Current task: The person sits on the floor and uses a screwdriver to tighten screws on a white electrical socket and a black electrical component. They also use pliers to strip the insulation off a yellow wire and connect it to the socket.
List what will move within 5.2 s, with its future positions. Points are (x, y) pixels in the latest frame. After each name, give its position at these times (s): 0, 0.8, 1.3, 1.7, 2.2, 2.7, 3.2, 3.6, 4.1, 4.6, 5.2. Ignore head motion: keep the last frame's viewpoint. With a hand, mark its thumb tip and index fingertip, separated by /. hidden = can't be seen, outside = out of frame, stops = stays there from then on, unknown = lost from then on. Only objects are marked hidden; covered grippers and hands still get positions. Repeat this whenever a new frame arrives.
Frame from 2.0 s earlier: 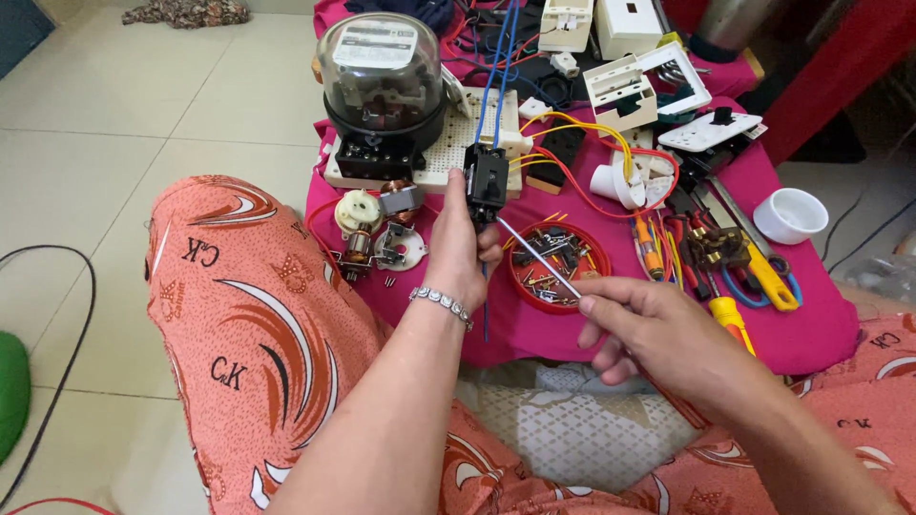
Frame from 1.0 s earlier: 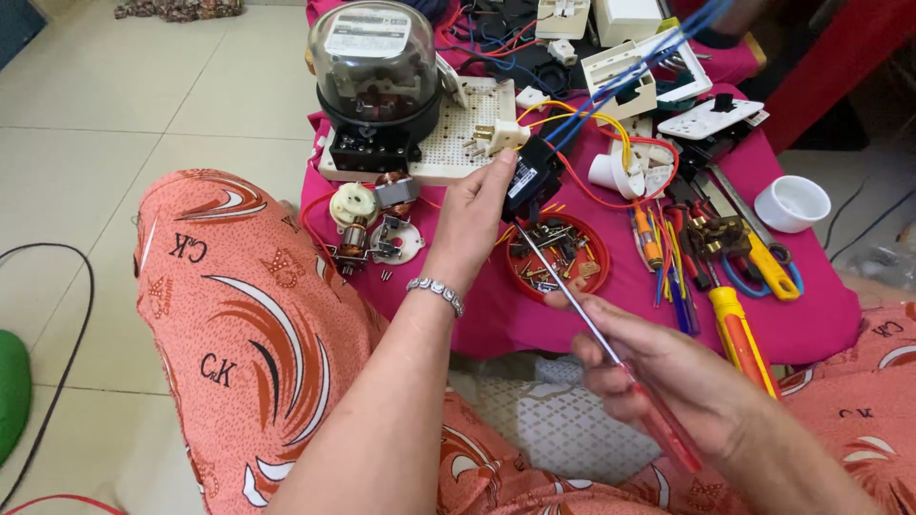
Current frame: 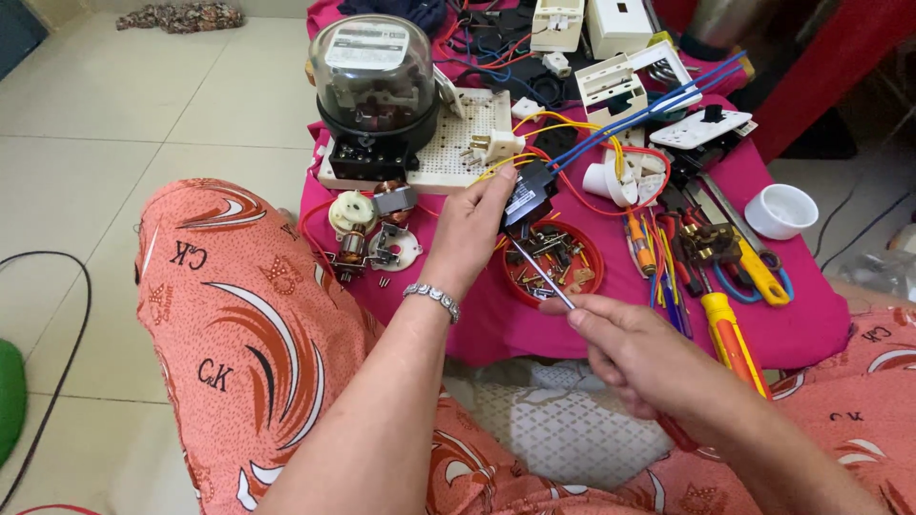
black circuit breaker: (528, 197) (515, 197) (519, 199) (524, 202) (533, 205) (493, 186) (481, 183) (471, 187) (483, 193) (509, 198) (526, 203)
long red-handled screwdriver: (590, 326) (572, 292) (569, 291) (580, 291) (581, 286) (570, 298) (564, 303) (703, 274) (618, 272) (568, 275) (567, 286)
short blue wire: hidden hidden hidden hidden hidden (511, 292) (512, 300) (651, 272) hidden hidden hidden
blue wire: (644, 109) (603, 106) (600, 108) (606, 111) (616, 111) (475, 83) (451, 82) (456, 83) (488, 89) (547, 94) (595, 106)
blue wire: (651, 116) (608, 112) (606, 114) (610, 117) (620, 117) (488, 82) (465, 82) (468, 83) (500, 92) (558, 98) (603, 111)
left hand: (505, 176)/(518, 193) (496, 180)/(511, 201) (497, 181)/(514, 206) (501, 185)/(516, 199) (509, 189)/(521, 205) (461, 177)/(494, 202) (445, 185)/(481, 202) (432, 185)/(476, 199) (450, 192)/(483, 202) (472, 184)/(509, 207) (494, 187)/(526, 215)
right hand: (580, 317)/(543, 310) (579, 301)/(584, 338) (581, 300)/(572, 314) (582, 308)/(580, 302) (580, 299)/(588, 303) (541, 298)/(539, 311) (528, 321)/(528, 325) (661, 282)/(673, 296) (630, 279)/(613, 269) (581, 282)/(573, 277) (577, 288)/(564, 306)

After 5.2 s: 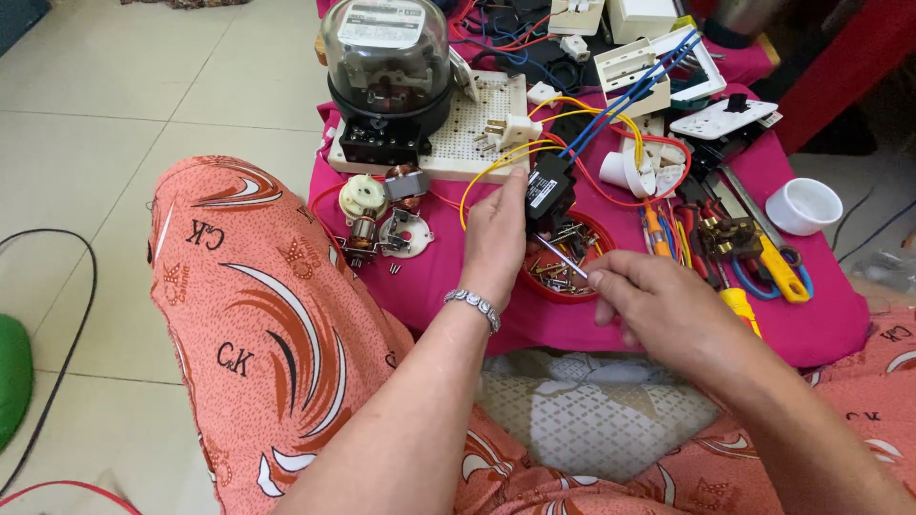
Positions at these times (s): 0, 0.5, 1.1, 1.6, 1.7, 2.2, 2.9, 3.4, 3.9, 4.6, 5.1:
black circuit breaker: (548, 192) (555, 195) (558, 197) (564, 199) (565, 200) (572, 201) (554, 198) (572, 201) (584, 211) (520, 170) (498, 180)
long red-handled screwdriver: (588, 279) (611, 315) (608, 313) (600, 309) (593, 288) (593, 290) (590, 285) (629, 349) (643, 383) (598, 323) (639, 322)
blue wire: (627, 90) (642, 105) (650, 107) (660, 111) (666, 112) (678, 115) (634, 80) (673, 96) (711, 122) (565, 67) (542, 68)
blue wire: (635, 96) (648, 111) (656, 114) (666, 118) (672, 119) (684, 122) (642, 88) (681, 104) (717, 132) (577, 73) (553, 72)
left hand: (515, 174)/(547, 204) (524, 178)/(543, 207) (533, 179)/(546, 227) (540, 178)/(547, 229) (543, 177)/(552, 229) (547, 181)/(557, 228) (524, 175)/(547, 212) (544, 176)/(564, 216) (564, 185)/(581, 225) (487, 152)/(510, 179) (462, 171)/(495, 183)
right hand: (600, 281)/(585, 300) (589, 284)/(566, 304) (578, 290)/(575, 286) (572, 289)/(569, 286) (584, 284)/(574, 284) (581, 284)/(573, 287) (581, 272)/(571, 279) (573, 269)/(563, 278) (583, 266)/(589, 281) (552, 311)/(547, 293) (641, 351)/(626, 313)

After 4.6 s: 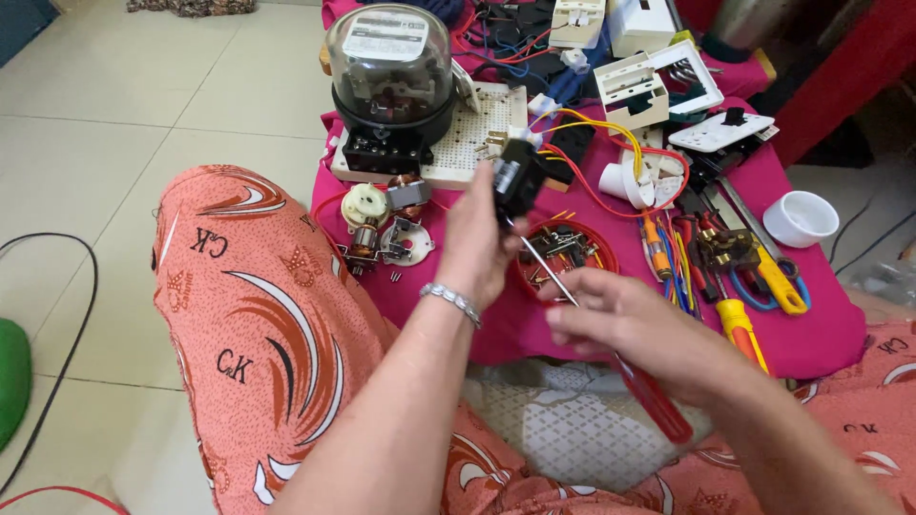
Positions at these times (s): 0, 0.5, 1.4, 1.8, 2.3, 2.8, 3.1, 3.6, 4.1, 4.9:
black circuit breaker: (517, 179) (495, 188) (525, 195) (508, 180) (491, 192) (513, 197) (519, 196) (521, 198) (520, 199) (503, 193)
long red-handled screwdriver: (594, 329) (634, 328) (642, 329) (639, 314) (650, 294) (632, 287) (633, 287) (623, 310) (615, 301) (643, 297)
blue wire: (561, 79) (538, 79) (614, 104) (536, 74) (485, 74) (531, 76) (550, 76) (593, 81) (589, 80) (605, 109)
blue wire: (572, 84) (550, 83) (621, 110) (547, 79) (500, 74) (545, 80) (567, 80) (609, 85) (605, 85) (612, 115)
left hand: (485, 160)/(507, 187) (460, 179)/(492, 190) (495, 173)/(522, 198) (466, 162)/(508, 182) (461, 159)/(500, 172) (489, 166)/(514, 172) (499, 167)/(520, 165) (513, 169)/(520, 165) (511, 171)/(516, 167) (516, 176)/(509, 177)
right hand: (548, 318)/(543, 299) (636, 357)/(621, 319) (646, 349)/(624, 321) (659, 327)/(621, 306) (663, 315)/(637, 281) (643, 303)/(619, 273) (651, 302)/(624, 273) (637, 313)/(583, 294) (627, 313)/(595, 295) (640, 335)/(626, 282)

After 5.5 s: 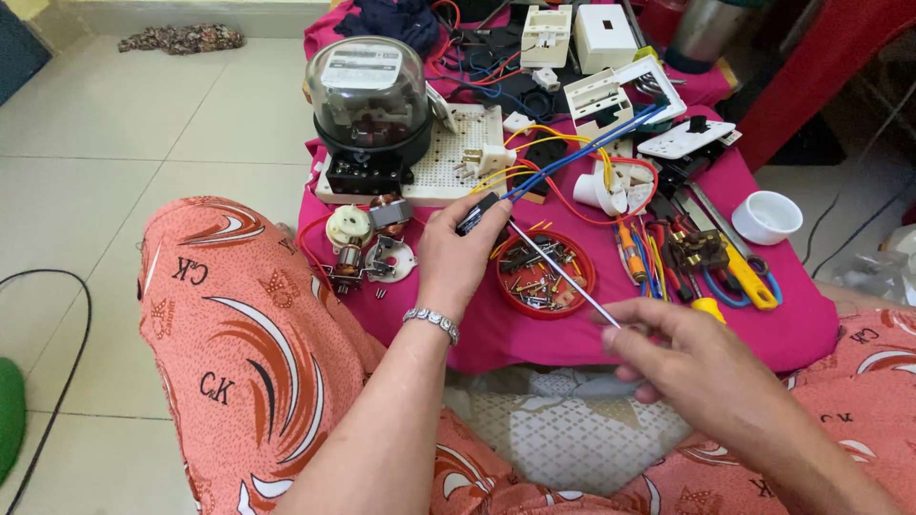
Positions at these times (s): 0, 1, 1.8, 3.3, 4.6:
black circuit breaker: (482, 216) (495, 223) (495, 221) (485, 239) (482, 218)
long red-handled screwdriver: (613, 322) (605, 324) (608, 303) (725, 224) (622, 284)
blue wire: (580, 152) (599, 170) (607, 150) (692, 273) hidden
blue wire: (588, 153) (610, 170) (611, 153) (529, 179) (522, 137)
left hand: (504, 209)/(490, 204) (520, 222)/(505, 211) (516, 214)/(512, 207) (484, 214)/(487, 219) (501, 217)/(483, 195)
right hand: (614, 341)/(602, 334) (601, 337)/(598, 344) (600, 316)/(601, 325) (686, 242)/(687, 239) (629, 297)/(610, 277)

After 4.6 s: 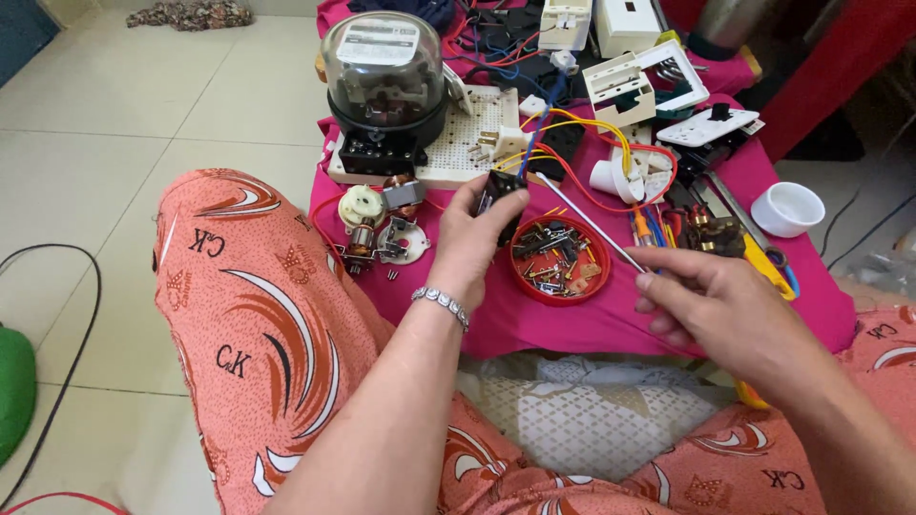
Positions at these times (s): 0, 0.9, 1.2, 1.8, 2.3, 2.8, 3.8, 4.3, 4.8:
black circuit breaker: (499, 200) (497, 196) (498, 194) (496, 192) (491, 189) (490, 185) stops
long red-handled screwdriver: (641, 270) (625, 275) (619, 274) (606, 296) (606, 310) (603, 296) (600, 302) stops
blue wire: (544, 117) (540, 80) (548, 76) (546, 74) (529, 74) (533, 73) (508, 66) stops
left hand: (520, 199)/(501, 177) (516, 206)/(490, 177) (518, 208)/(492, 177) (517, 212)/(490, 176) (512, 210)/(482, 170) (514, 208)/(482, 163) stops
right hand: (649, 284)/(629, 264) (635, 293)/(621, 266) (630, 292)/(616, 269) (589, 310)/(588, 295) (595, 326)/(596, 297) (606, 314)/(604, 312) (623, 292)/(599, 297) (611, 299)/(588, 296) (600, 315)/(591, 299)

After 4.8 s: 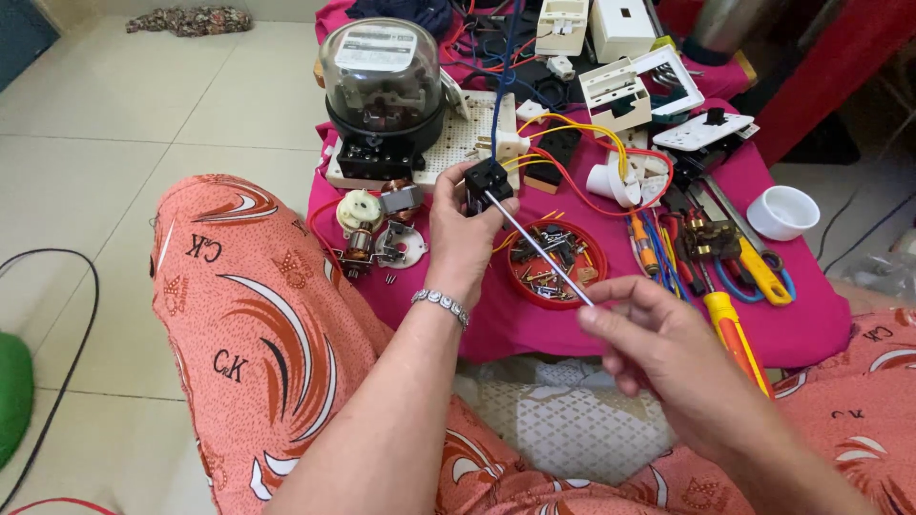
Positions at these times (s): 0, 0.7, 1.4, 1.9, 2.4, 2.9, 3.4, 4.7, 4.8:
black circuit breaker: (487, 186) (488, 186) (485, 192) (487, 185) (491, 190) (489, 189) (497, 194) (518, 211) (515, 212)
long red-handled screwdriver: (588, 303) (582, 310) (593, 285) (602, 293) (599, 290) (604, 294) (597, 302) (603, 301) (608, 295)
blue wire: (504, 77) (508, 82) (495, 85) (501, 76) (519, 81) (533, 80) (564, 93) (657, 161) (647, 157)
left hand: (510, 210)/(480, 164) (510, 211)/(480, 164) (506, 209)/(481, 175) (512, 206)/(486, 167) (511, 213)/(492, 170) (512, 209)/(484, 170) (518, 219)/(494, 174) (527, 241)/(516, 186) (523, 242)/(518, 191)
right hand: (592, 319)/(584, 302) (598, 312)/(570, 305) (605, 297)/(581, 292) (632, 281)/(572, 279) (605, 306)/(584, 294) (619, 289)/(597, 298) (610, 301)/(592, 336) (597, 313)/(598, 320) (603, 308)/(598, 315)

